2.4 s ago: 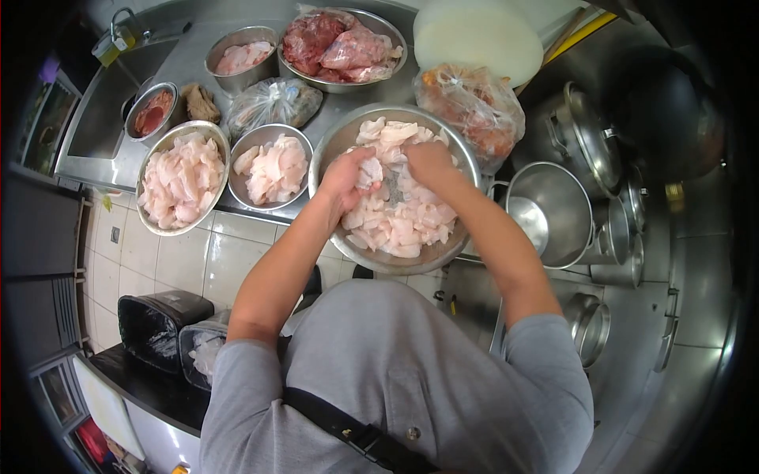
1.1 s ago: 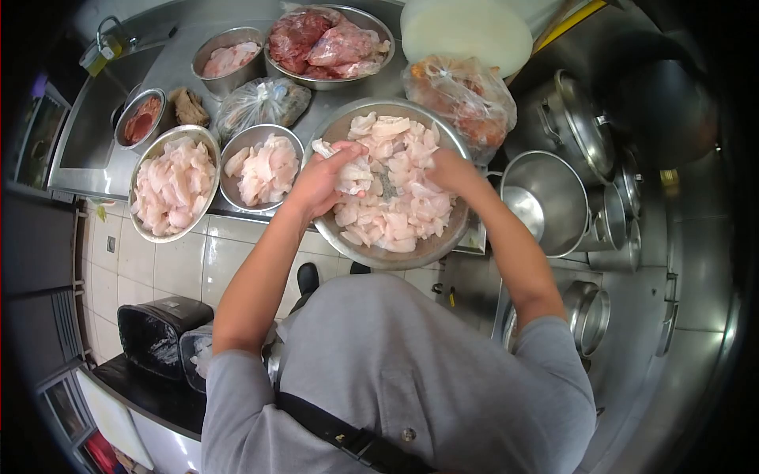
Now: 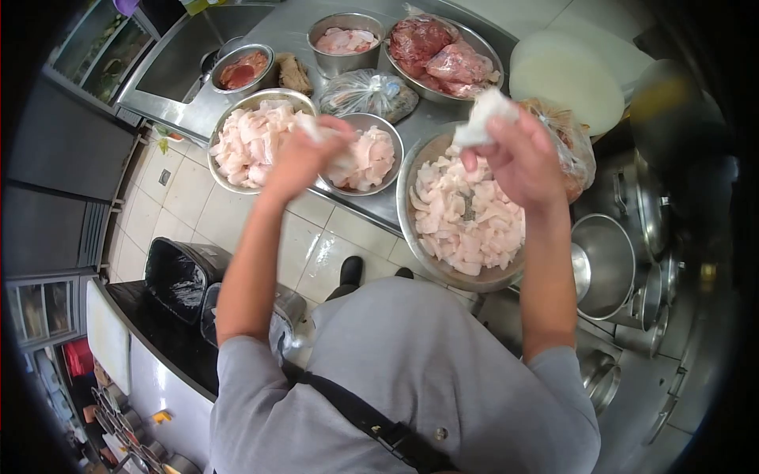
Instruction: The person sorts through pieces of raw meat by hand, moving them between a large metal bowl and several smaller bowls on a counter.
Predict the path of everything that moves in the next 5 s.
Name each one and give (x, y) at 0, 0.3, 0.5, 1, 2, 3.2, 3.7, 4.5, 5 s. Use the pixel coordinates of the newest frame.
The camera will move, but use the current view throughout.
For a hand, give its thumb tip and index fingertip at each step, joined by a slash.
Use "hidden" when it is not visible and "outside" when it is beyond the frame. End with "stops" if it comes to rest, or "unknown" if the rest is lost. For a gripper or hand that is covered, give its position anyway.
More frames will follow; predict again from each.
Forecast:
handful of pale raw meat slices: (323, 137) (250, 143) hidden hidden hidden hidden hidden hidden hidden
pale raw meat slice: (484, 116) (345, 143) hidden hidden hidden hidden hidden hidden hidden
handful of pale raw meat slices: hidden hidden hidden hidden hidden (462, 186) (461, 186) (467, 178) (472, 173)
left hand: (347, 138)/(350, 137) (252, 140)/(238, 121) (282, 137)/(271, 113) (487, 204)/(494, 195) (494, 195)/(496, 179) (470, 164)/(474, 170) (470, 167)/(471, 168) (470, 162)/(480, 159) (465, 150)/(474, 152)
right hand: (497, 117)/(479, 121) (412, 119)/(409, 119) (510, 153)/(505, 155) (506, 199)/(514, 193) (513, 178)/(515, 180) (500, 179)/(496, 169) (512, 170)/(508, 164) (497, 198)/(495, 192) (511, 161)/(499, 165)

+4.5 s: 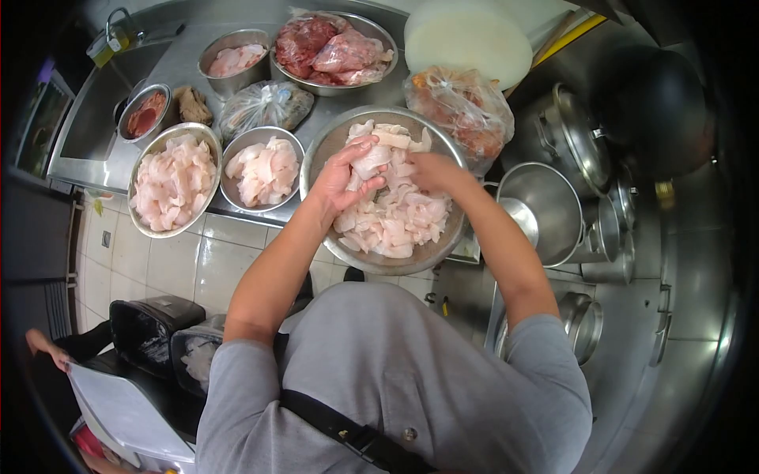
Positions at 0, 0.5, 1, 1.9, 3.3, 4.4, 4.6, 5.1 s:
handful of pale raw meat slices: (368, 164) (372, 157) (355, 160) (335, 179) hidden hidden hidden hidden
left hand: (366, 146)/(378, 141) (358, 136)/(370, 135) (346, 136)/(358, 133) (328, 152)/(338, 148) (398, 187)/(405, 171) (373, 159)/(389, 155) (372, 166)/(390, 155) (380, 173)/(381, 169)
right hand: (411, 174)/(409, 169) (407, 133)/(396, 141) (371, 153)/(375, 156) (385, 141)/(371, 135) (441, 177)/(445, 175) (420, 162)/(412, 164) (415, 162)/(409, 156) (379, 171)/(376, 168)

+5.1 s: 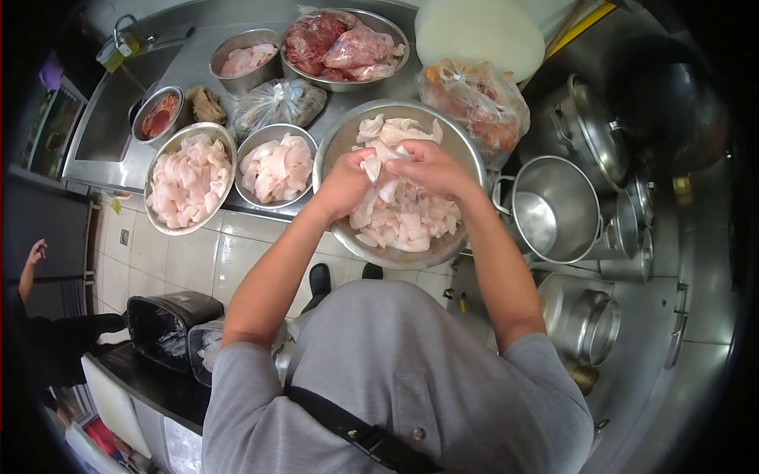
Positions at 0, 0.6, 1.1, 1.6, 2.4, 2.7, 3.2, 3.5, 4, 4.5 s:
handful of pale raw meat slices: (376, 162) (293, 143) (150, 159) hidden hidden hidden hidden hidden hidden hidden
handful of pale raw meat slices: hidden hidden hidden hidden hidden (405, 188) (394, 180) (393, 177) (389, 173) (175, 142)
left hand: (393, 168)/(394, 163) (303, 124)/(311, 127) (142, 146)/(156, 137) (152, 160)/(147, 149) (433, 218)/(440, 198) (414, 175)/(416, 163) (384, 181)/(409, 149) (379, 192)/(408, 147) (378, 143)/(402, 144) (185, 137)/(189, 133)
right hand: (392, 166)/(389, 163) (374, 128)/(364, 124) (177, 129)/(180, 127) (345, 89)/(337, 89) (466, 174)/(465, 167) (453, 182)/(452, 177) (415, 200)/(410, 184) (428, 167)/(422, 167) (415, 150)/(409, 127) (440, 199)/(439, 191)

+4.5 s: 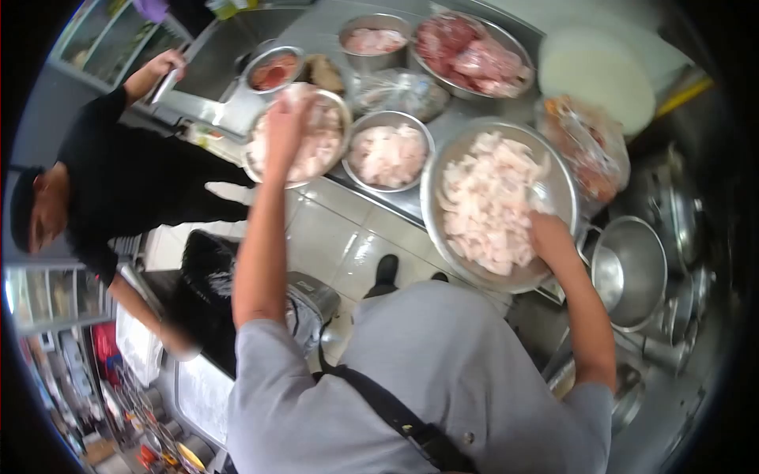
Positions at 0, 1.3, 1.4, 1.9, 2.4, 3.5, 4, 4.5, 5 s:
pale pink raw meat slice: hidden (458, 157) (448, 164) (419, 142) hidden hidden hidden hidden hidden
left hand: (309, 98)/(312, 96) (469, 150)/(468, 152) (451, 148)/(456, 155) (429, 142)/(427, 123) (499, 196)/(500, 184) (499, 218)/(502, 207) (518, 244)/(505, 240) (513, 248)/(508, 240) (522, 213)/(527, 212)
right hand: (532, 230)/(533, 222) (526, 228)/(525, 213) (525, 225)/(525, 210) (524, 215)/(527, 210) (522, 208)/(524, 204) (542, 233)/(547, 231) (564, 201)/(561, 199) (561, 201)/(560, 198) (554, 200)/(547, 196)

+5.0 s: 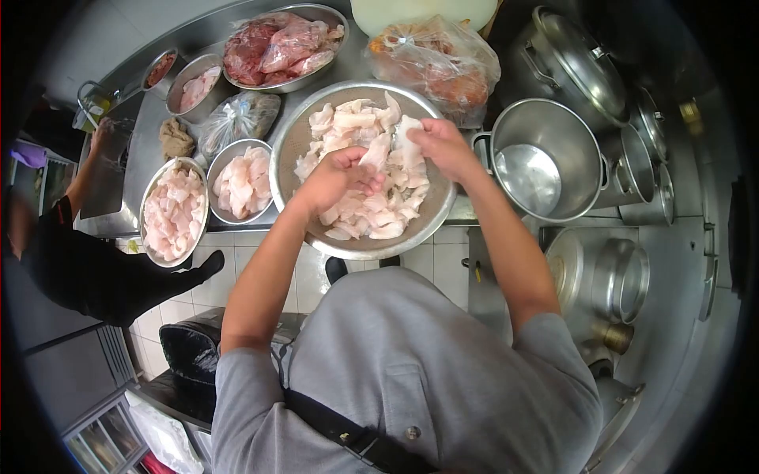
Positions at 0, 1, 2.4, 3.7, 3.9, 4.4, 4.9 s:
broad white raw meat slice: (408, 137) (348, 154) hidden hidden hidden hidden hidden
left hand: (373, 168)/(381, 164) (349, 167)/(358, 165) (359, 155)/(354, 150) (342, 130)/(348, 113) (333, 140)/(339, 120) (355, 204)/(364, 184) (332, 186)/(334, 180)
right hand: (407, 135)/(401, 135) (350, 142)/(346, 149) (383, 185)/(388, 177) (381, 130)/(376, 128) (369, 165)/(366, 157) (379, 205)/(375, 186) (393, 197)/(392, 185)

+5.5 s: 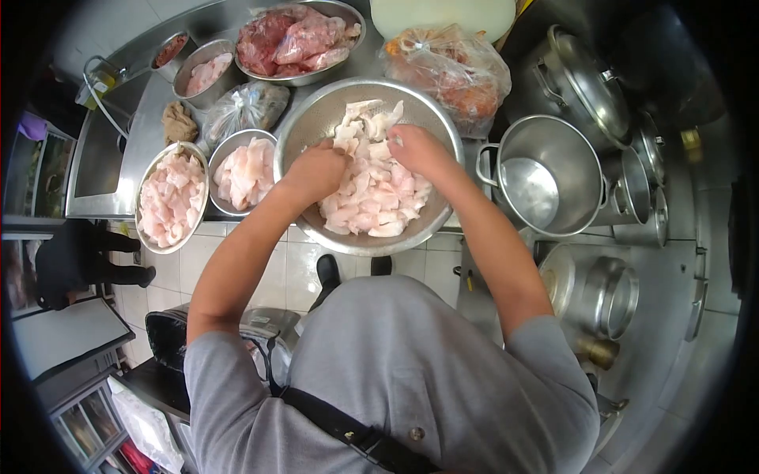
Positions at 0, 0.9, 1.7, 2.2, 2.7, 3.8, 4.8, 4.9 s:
thin pale raw meat slice: hidden hidden hidden hidden hidden (367, 151) (310, 163) (304, 150)
left hand: (337, 171)/(339, 169) (328, 140)/(338, 133) (342, 161)/(342, 149) (337, 196)/(342, 174) (334, 147)/(338, 131) (361, 142)/(360, 151) (313, 172)/(315, 164) (305, 157)/(308, 147)
right hand: (392, 148)/(391, 139) (371, 158)/(363, 151) (374, 188)/(372, 162) (377, 178)/(364, 160) (405, 135)/(408, 115) (375, 152)/(370, 157) (360, 175)/(350, 162) (356, 181)/(343, 165)

